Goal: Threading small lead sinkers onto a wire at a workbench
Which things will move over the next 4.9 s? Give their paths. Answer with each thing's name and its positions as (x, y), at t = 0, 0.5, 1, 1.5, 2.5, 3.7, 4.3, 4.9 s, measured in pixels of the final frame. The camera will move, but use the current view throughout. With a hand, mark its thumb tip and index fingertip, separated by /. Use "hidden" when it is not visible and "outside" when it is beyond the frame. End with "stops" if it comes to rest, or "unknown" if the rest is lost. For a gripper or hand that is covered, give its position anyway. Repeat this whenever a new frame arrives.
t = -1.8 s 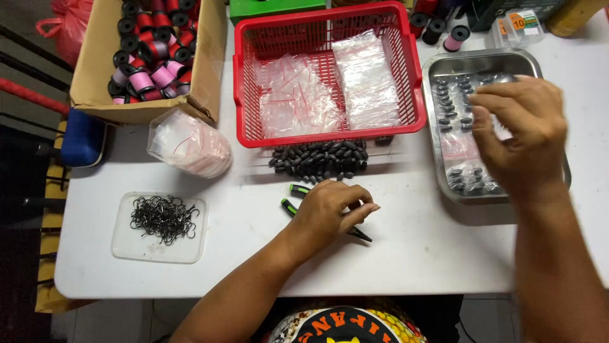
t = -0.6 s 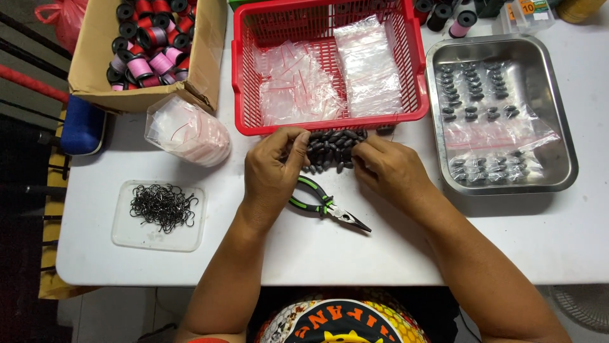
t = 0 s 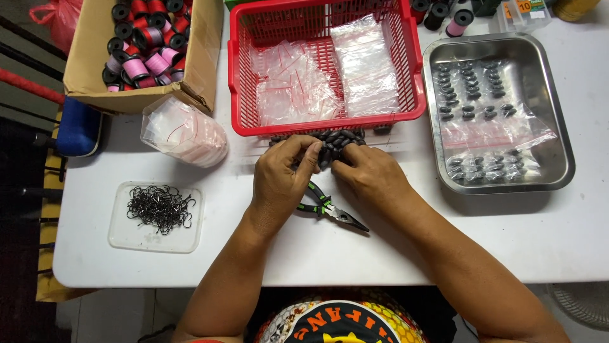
small dark oval lead sinker: hidden (343, 157) (350, 154) (352, 153) (344, 159) (347, 157) (327, 148) (329, 148)
left hand: (319, 143)/(322, 149) (320, 144)/(324, 143) (344, 158)/(350, 147) (345, 160)/(351, 146) (344, 159)/(342, 154) (344, 158)/(346, 155) (320, 141)/(328, 135) (325, 144)/(330, 138)
right hand: (339, 164)/(333, 163) (344, 162)/(345, 154) (352, 159)/(350, 148) (354, 158)/(350, 146) (344, 165)/(341, 158) (350, 158)/(351, 151) (362, 154)/(358, 162) (364, 151)/(362, 157)

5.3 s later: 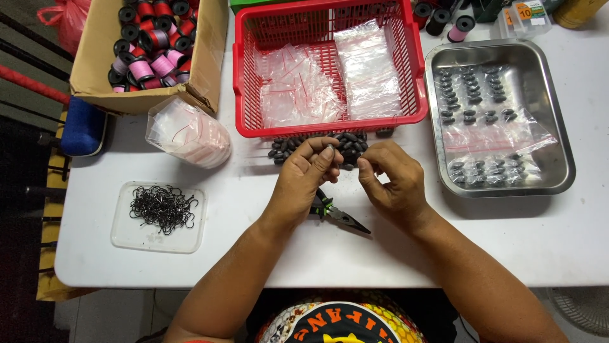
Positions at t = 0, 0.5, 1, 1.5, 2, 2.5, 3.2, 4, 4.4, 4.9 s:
small dark oval lead sinker: (335, 153) (335, 153) (335, 153) (343, 161) (347, 163) (349, 163) (352, 165) (357, 169) stops
thin bent metal wire: hidden hidden hidden hidden hidden (371, 168) (371, 167) (372, 176) (377, 177) (375, 180)
left hand: (330, 149)/(336, 142) (330, 148)/(340, 137) (331, 150)/(336, 139) (338, 155)/(336, 148) (353, 167)/(349, 155) (353, 167)/(352, 154) (359, 170)/(356, 155) (362, 173)/(364, 158) (364, 177)/(366, 163) (364, 177)/(366, 163)
right hand: (361, 157)/(360, 164) (357, 159)/(357, 167) (356, 160)/(356, 167) (388, 121)/(404, 109) (425, 129)/(415, 124) (384, 156)/(382, 149) (380, 157)/(381, 150) (381, 146)/(374, 148) (387, 144)/(381, 149) (387, 142)/(379, 154)

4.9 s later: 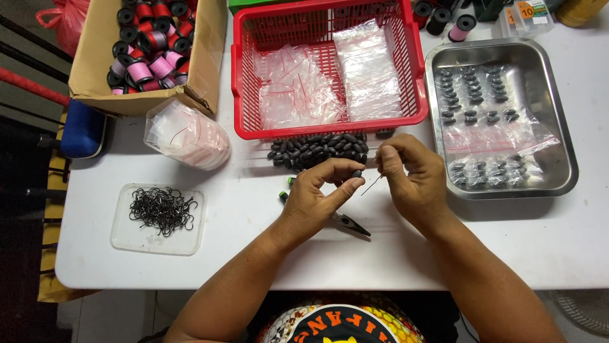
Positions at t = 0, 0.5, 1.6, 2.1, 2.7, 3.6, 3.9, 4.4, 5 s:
thin bent metal wire: (373, 184) (369, 186) (367, 187) (365, 188) (352, 193) (360, 197) stops
right hand: (385, 146)/(377, 157) (374, 148)/(370, 160) (381, 149)/(374, 163) (377, 151)/(370, 162) (366, 158)/(359, 164) (361, 158)/(358, 167) stops

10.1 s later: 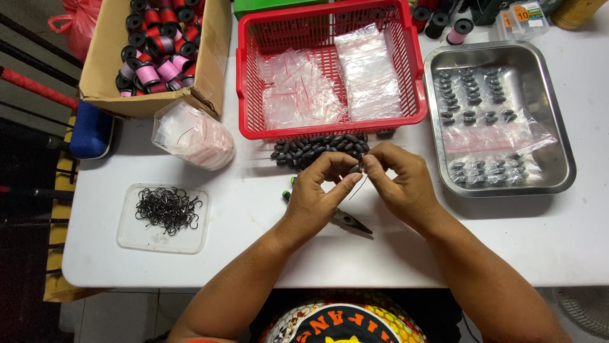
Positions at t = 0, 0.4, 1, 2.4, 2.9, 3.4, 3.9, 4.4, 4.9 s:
left hand: (359, 173)/(356, 159) (358, 175)/(354, 162) (345, 163)/(358, 167) (366, 181)/(363, 169) (360, 172)/(363, 170) (354, 171)/(364, 171) (358, 171)/(365, 168) (364, 175)/(366, 163) (362, 174)/(365, 167)
right hand: (366, 153)/(365, 166) (374, 147)/(369, 159) (361, 156)/(362, 168) (375, 149)/(378, 156) (377, 147)/(379, 156) (374, 150)/(375, 160) stops

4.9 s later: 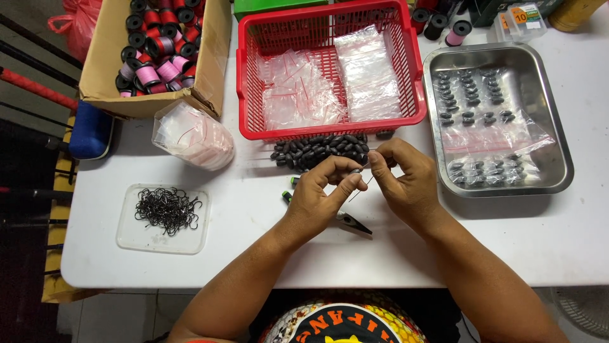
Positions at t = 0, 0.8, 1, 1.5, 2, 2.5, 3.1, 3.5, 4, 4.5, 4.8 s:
left hand: (362, 174)/(364, 167) (364, 180)/(363, 171) (364, 180)/(361, 170) (363, 177)/(362, 169) (362, 176)/(362, 167) (363, 178)/(358, 166) (362, 180)/(352, 166) (357, 171)/(355, 167) (351, 166)/(359, 174) (349, 166)/(361, 176) (362, 177)/(362, 167)
right hand: (372, 151)/(374, 163) (371, 150)/(373, 162) (371, 150)/(373, 163) (363, 152)/(366, 165) (372, 149)/(374, 161) (371, 150)/(373, 162) (365, 153)/(367, 167) (365, 154)/(367, 167) (370, 149)/(373, 163) (363, 155)/(365, 166) (358, 159)/(363, 168)

